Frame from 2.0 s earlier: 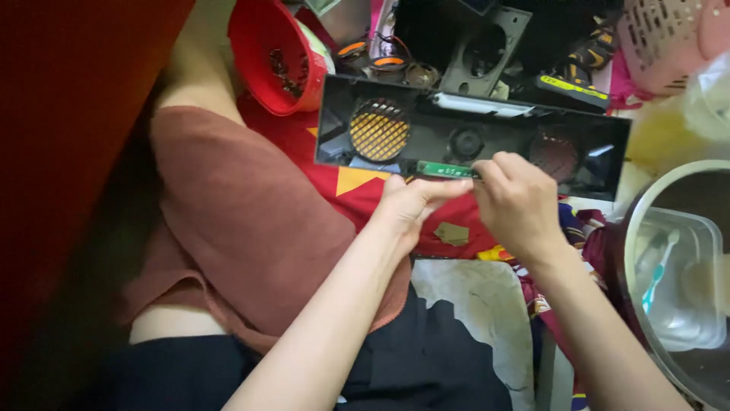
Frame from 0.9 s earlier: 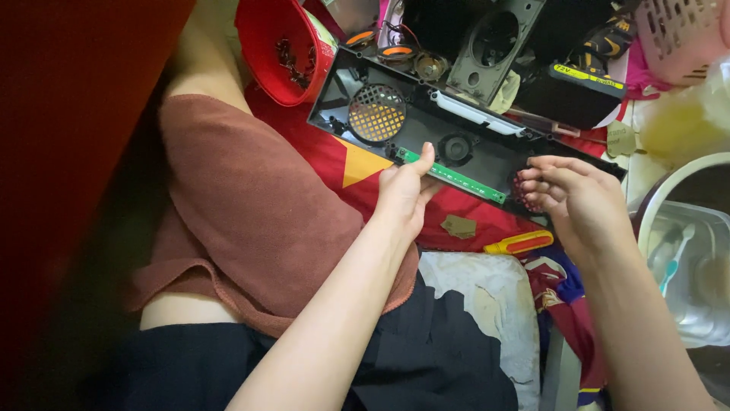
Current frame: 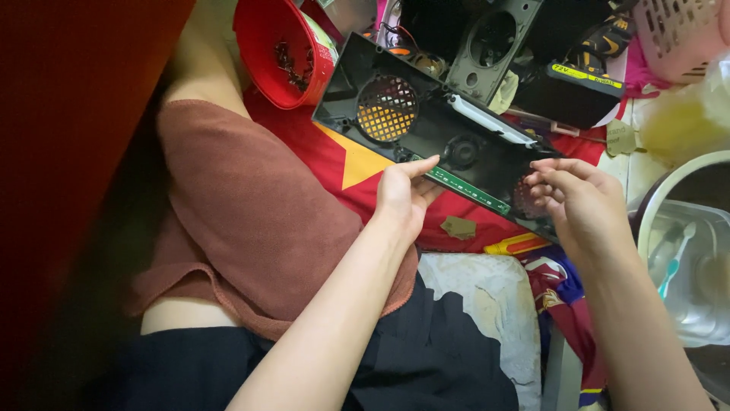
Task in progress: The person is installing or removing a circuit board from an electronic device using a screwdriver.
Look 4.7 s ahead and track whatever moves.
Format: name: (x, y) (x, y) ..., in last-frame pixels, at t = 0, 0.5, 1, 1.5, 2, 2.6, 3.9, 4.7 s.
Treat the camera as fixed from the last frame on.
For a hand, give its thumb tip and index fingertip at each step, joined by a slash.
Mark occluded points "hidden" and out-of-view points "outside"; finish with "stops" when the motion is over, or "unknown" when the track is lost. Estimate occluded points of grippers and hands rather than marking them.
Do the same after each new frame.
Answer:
black plastic speaker panel with green circuit board: (462, 146) (471, 145) (471, 146) (454, 126) (444, 129) (443, 177) (435, 129) (412, 175)
left hand: (427, 162)/(436, 158) (414, 163)/(418, 160) (411, 163)/(421, 159) (400, 157)/(400, 152) (397, 162)/(393, 154) (415, 150)/(414, 178) (403, 110)/(397, 125) (412, 129)/(395, 177)
right hand: (548, 173)/(534, 165) (553, 166)/(547, 157) (555, 160)/(546, 154) (541, 167)/(531, 157) (527, 177)/(517, 169) (525, 175)/(518, 174) (432, 181)/(452, 171) (431, 179)/(455, 122)

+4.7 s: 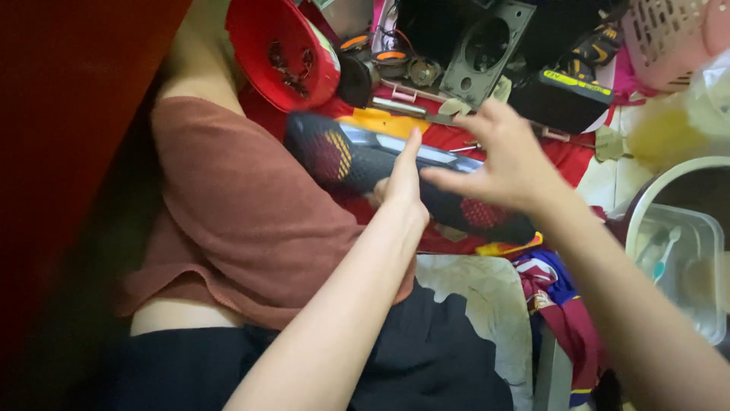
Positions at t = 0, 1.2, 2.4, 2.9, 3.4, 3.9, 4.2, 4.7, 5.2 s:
black plastic speaker panel with green circuit board: (411, 177) (410, 153) (437, 155) (440, 154) (415, 170) (417, 171) (409, 155) stops
left hand: (413, 132)/(393, 179) (399, 154)/(385, 151) (438, 134)/(432, 129) (413, 179)/(429, 112) (385, 196)/(408, 137) (418, 202)/(409, 128) (433, 202)/(440, 151) (422, 185)/(433, 162) (440, 154)/(430, 147)
right hand: (432, 180)/(457, 126) (384, 120)/(403, 98) (460, 202)/(456, 204) (462, 223)/(451, 216) (471, 206)/(466, 192) (462, 169)/(457, 162) (452, 169)/(444, 158) (445, 161)/(442, 152) (463, 153)/(474, 146)

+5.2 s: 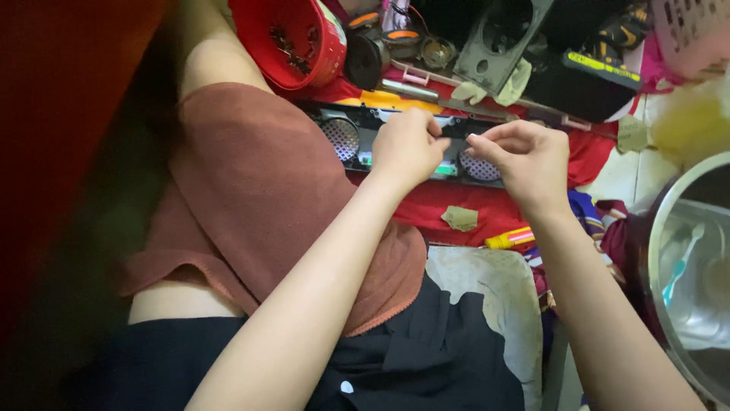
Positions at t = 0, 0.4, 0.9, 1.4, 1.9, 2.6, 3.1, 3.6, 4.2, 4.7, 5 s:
yellow and red screwdriver: (502, 240) (502, 240) (502, 240) (502, 240) (496, 241) (499, 189) (399, 122) (421, 105) (499, 121) (520, 127) (521, 135)
small metal screw: (468, 137) (472, 153) hidden hidden hidden hidden hidden hidden hidden hidden hidden
left hand: (444, 146)/(434, 140) (465, 130)/(468, 163) (463, 127)/(459, 132) (431, 91)/(426, 104) (424, 105)/(425, 121) (342, 68)/(360, 68) (350, 69)/(379, 82) (321, 53)/(360, 101) (380, 68)/(394, 117) (385, 79)/(397, 128) (395, 81)/(391, 137)
right hand: (467, 145)/(478, 138) (478, 155)/(486, 143) (456, 156)/(456, 109) (504, 246)/(498, 224) (508, 247)/(500, 225) (505, 199)/(495, 196) (409, 130)/(434, 94) (468, 83)/(475, 90) (586, 82)/(575, 103) (604, 96)/(594, 98) (599, 107)/(576, 124)

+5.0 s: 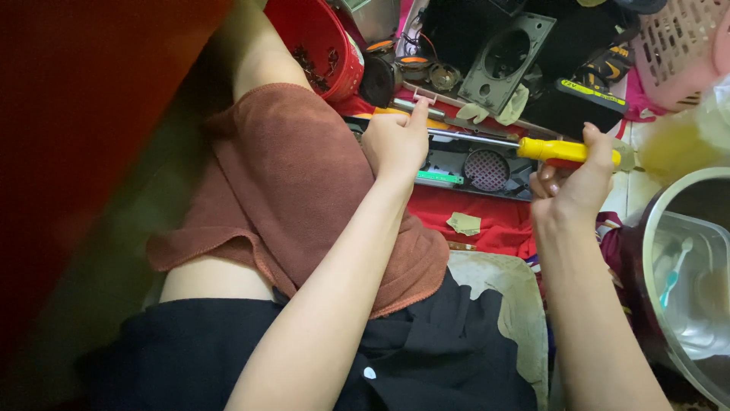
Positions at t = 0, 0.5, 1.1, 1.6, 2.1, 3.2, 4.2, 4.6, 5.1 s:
yellow and red screwdriver: (536, 148) (531, 157) (547, 185) (568, 169) (570, 164) stops
left hand: (423, 100)/(416, 148) (432, 109)/(418, 157) (468, 140)/(452, 170) (478, 134)/(474, 151) (454, 144)/(456, 148) (457, 145)/(453, 151) (452, 143)/(454, 144) stops
right hand: (599, 130)/(579, 144) (584, 140)/(563, 146) (602, 164)/(584, 187) (569, 154)/(571, 163) (563, 149)/(570, 156) (577, 150)/(582, 158) (581, 150)/(589, 151) (581, 146)/(589, 149) (567, 149)/(570, 156)

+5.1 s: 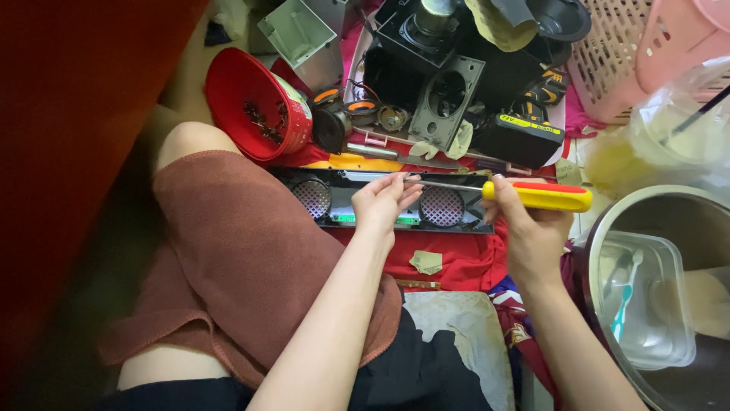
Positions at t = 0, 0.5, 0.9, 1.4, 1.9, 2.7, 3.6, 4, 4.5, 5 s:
black plastic speaker panel with green circuit board: (378, 201) (378, 201) (378, 201) (378, 201) (378, 201) (378, 201) (374, 204) (374, 203) (368, 205) (363, 205)
yellow and red screwdriver: (504, 192) (511, 192) (527, 203) (507, 214) (496, 216) (472, 211) (453, 189) (451, 197) (436, 203) (436, 199)
small metal screw: (406, 180) (409, 180) (430, 200) hidden hidden hidden hidden hidden hidden hidden
left hand: (396, 173)/(401, 173) (394, 168)/(408, 170) (397, 227)/(396, 206) (410, 228)/(407, 216) (410, 225)/(407, 215) (409, 227)/(405, 216) (438, 217)/(438, 214) (444, 223)/(438, 218) (426, 211)/(434, 224) (431, 208)/(430, 221)
right hand: (496, 180)/(500, 185) (508, 177)/(514, 186) (530, 191)/(530, 198) (494, 204)/(510, 207) (481, 209)/(504, 200) (443, 209)/(458, 205) (435, 213)/(450, 184) (448, 216)/(453, 182) (421, 219)/(438, 187) (420, 212)/(428, 168)

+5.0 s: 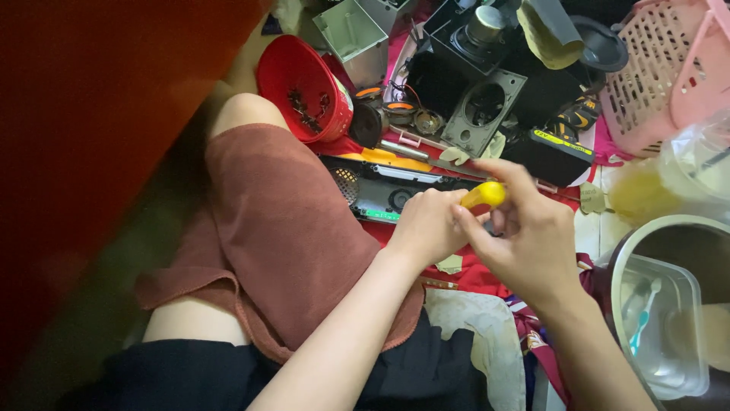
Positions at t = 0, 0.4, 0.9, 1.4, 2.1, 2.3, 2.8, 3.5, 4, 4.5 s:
yellow and red screwdriver: (479, 199) (483, 208) (484, 217) (482, 211) (504, 250) (504, 249) (515, 250) (509, 233) (497, 239) (493, 231)
left hand: (467, 210)/(461, 223) (468, 209)/(457, 231) (469, 230)/(461, 229) (472, 224)/(460, 231) (423, 237)/(451, 162) (415, 231)/(441, 167) (416, 225)/(443, 171) (413, 230)/(443, 172) (413, 230)/(445, 171) (418, 227)/(445, 174)
right hand: (461, 210)/(475, 169) (464, 206)/(483, 189) (462, 220)/(486, 188) (456, 210)/(483, 214) (496, 247)/(500, 240) (491, 232)/(501, 242) (513, 265)/(511, 230) (507, 249)/(505, 211) (476, 238)/(500, 236) (489, 235)/(506, 217)

